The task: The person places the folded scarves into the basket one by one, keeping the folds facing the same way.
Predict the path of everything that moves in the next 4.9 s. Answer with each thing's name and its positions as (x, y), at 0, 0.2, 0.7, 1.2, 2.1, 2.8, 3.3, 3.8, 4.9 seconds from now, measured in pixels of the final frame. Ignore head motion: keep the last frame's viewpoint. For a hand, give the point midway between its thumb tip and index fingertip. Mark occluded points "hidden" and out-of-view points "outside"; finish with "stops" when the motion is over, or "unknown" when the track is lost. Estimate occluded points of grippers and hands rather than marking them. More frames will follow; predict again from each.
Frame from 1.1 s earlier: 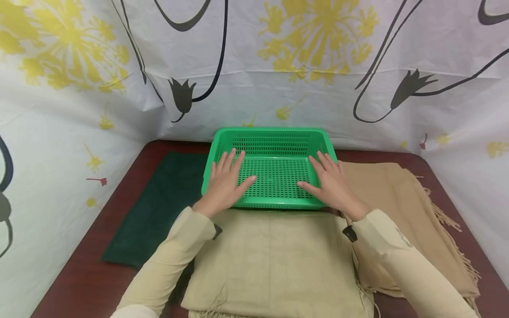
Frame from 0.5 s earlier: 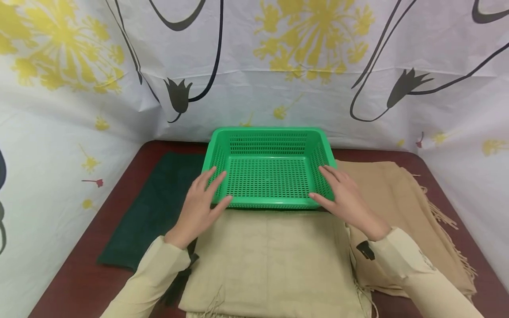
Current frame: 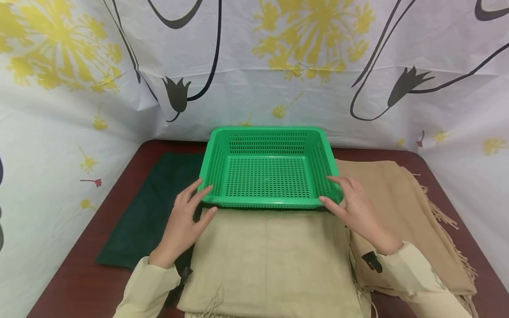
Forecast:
left hand: (218, 199) (213, 200) (203, 212) (208, 228) (209, 240) (212, 242) (220, 244) (221, 240) (223, 240)
right hand: (330, 188) (335, 191) (346, 201) (349, 218) (342, 240) (336, 242) (341, 245) (339, 251) (337, 256)

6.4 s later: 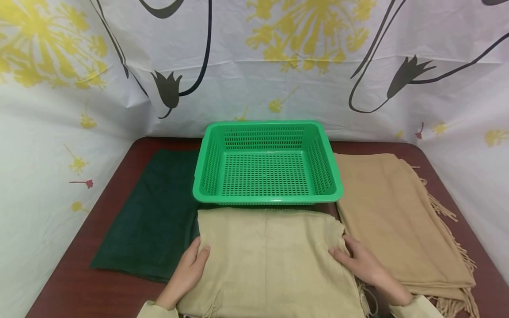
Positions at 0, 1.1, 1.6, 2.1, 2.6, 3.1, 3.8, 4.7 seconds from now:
folded light beige fringed scarf: (271, 259) (271, 258) (272, 258) (272, 258) (271, 260) (267, 259) (265, 259) (262, 241)
left hand: (209, 239) (208, 236) (207, 236) (207, 238) (202, 244) (190, 246) (180, 247) (177, 220)
right hand: (335, 240) (339, 244) (342, 246) (346, 242) (349, 244) (356, 246) (369, 248) (361, 224)

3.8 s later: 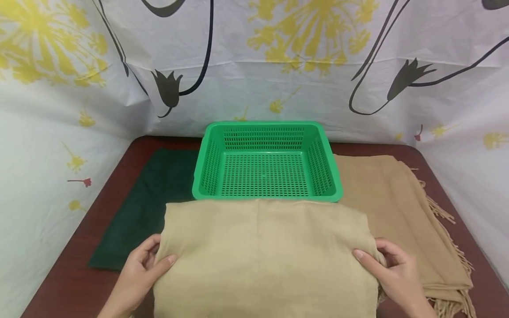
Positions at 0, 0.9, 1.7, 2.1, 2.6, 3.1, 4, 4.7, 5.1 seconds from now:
folded light beige fringed scarf: (265, 260) (262, 241) (261, 214) (263, 201) (262, 189) (262, 179) (263, 164) (259, 159) (260, 157)
left hand: (180, 248) (176, 221) (180, 193) (184, 179) (188, 163) (191, 154) (193, 137) (194, 132) (195, 129)
right hand: (368, 249) (360, 225) (353, 195) (353, 183) (345, 167) (343, 158) (341, 138) (332, 127) (328, 125)

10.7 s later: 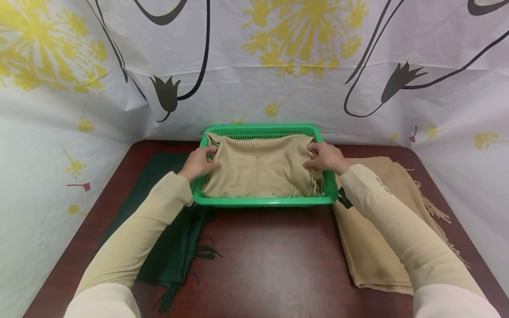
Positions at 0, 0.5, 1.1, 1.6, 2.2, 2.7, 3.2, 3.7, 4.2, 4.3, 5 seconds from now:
left hand: (224, 158) (226, 159) (228, 160) (224, 155) (211, 146) (196, 147) (179, 161) (158, 177) (145, 195) (143, 199) (128, 217)
right hand: (310, 156) (308, 160) (312, 163) (310, 158) (317, 153) (321, 158) (300, 175) (267, 194) (241, 214) (235, 221) (217, 240)

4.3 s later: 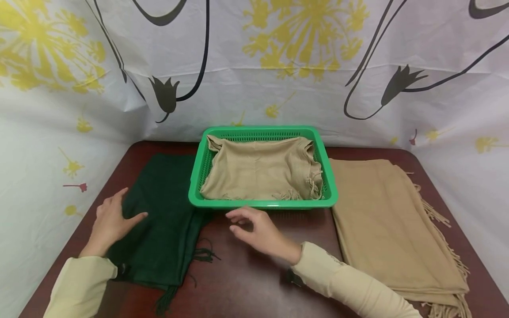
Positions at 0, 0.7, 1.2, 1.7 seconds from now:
left hand: (140, 200) (126, 217) (125, 225) (126, 229)
right hand: (232, 223) (215, 242) (209, 244) (201, 235)

